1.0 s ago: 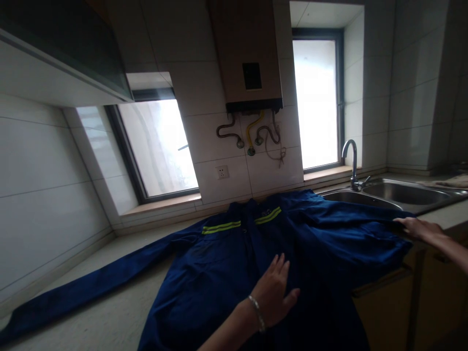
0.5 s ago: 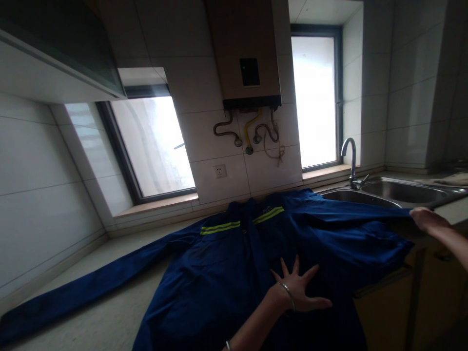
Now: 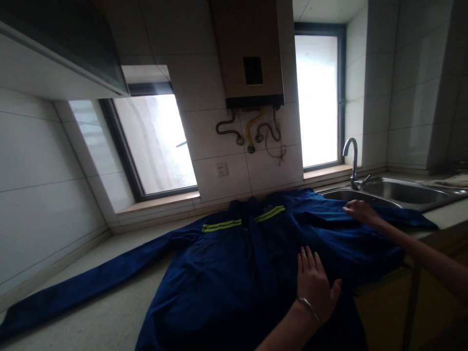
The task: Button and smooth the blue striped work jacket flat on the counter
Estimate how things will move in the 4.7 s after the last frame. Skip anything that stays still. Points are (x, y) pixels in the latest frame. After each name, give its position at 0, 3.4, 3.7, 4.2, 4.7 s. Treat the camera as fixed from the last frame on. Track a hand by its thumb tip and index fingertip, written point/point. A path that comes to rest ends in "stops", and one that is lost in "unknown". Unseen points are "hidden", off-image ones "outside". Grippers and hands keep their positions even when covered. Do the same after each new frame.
blue work jacket with yellow stripes: (260, 265) (261, 278) (258, 276) (256, 254) (255, 247)
right hand: (334, 211)/(340, 219) (306, 325)/(298, 315) (261, 245)/(262, 234) (254, 225)/(259, 221) (251, 218)/(256, 216)

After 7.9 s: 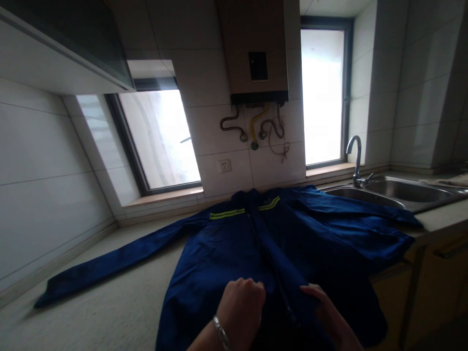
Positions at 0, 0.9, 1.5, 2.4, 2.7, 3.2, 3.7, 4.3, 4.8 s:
left hand: (251, 290)/(258, 297) (255, 264)/(268, 259) (264, 274)/(273, 265) (261, 275)/(271, 264) (260, 274)/(272, 264) (261, 273)/(273, 265) (262, 274)/(273, 267) (262, 275)/(274, 269) (267, 275)/(277, 268)
right hand: (303, 337)/(303, 286) (291, 279)/(288, 269) (296, 285)/(287, 275) (294, 282)/(285, 273) (292, 283)/(283, 274) (292, 282)/(283, 273) (291, 280)/(282, 272) (291, 281)/(281, 273) (290, 276)/(294, 264)

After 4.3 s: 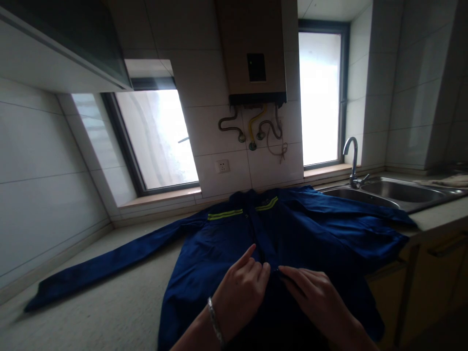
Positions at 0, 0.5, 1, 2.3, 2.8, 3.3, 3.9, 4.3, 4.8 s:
left hand: (260, 274)/(271, 268) (265, 274)/(274, 267) (265, 281)/(277, 271) (270, 283)/(279, 286) (267, 286)/(275, 276) (279, 296)/(284, 291) (278, 277)/(285, 281) (274, 275)/(276, 278) (272, 272)/(272, 279)
right hand: (288, 280)/(278, 272) (287, 275)/(291, 263) (288, 276)/(287, 272) (285, 283)/(278, 278) (293, 281)/(292, 256) (298, 281)/(280, 284) (279, 294)/(273, 291) (278, 287)/(277, 298) (281, 291)/(280, 305)

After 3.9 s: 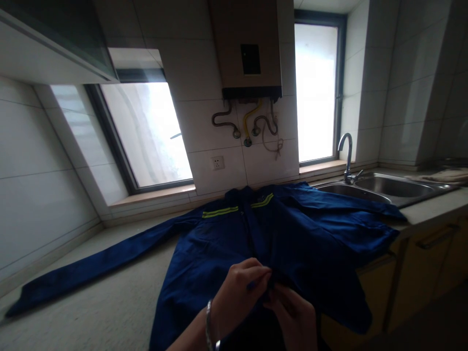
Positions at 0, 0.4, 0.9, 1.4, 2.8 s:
left hand: (270, 276)/(277, 279) (267, 273)/(269, 276) (264, 270)/(264, 278) (265, 280)/(264, 288) (269, 280)/(266, 285)
right hand: (271, 293)/(265, 289) (270, 286)/(269, 297) (273, 290)/(272, 303) (268, 288)/(264, 314) (279, 291)/(278, 314)

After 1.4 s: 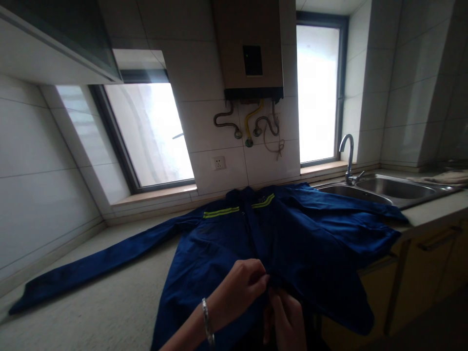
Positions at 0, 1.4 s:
right hand: (270, 287)/(266, 312) (280, 290)/(279, 313)

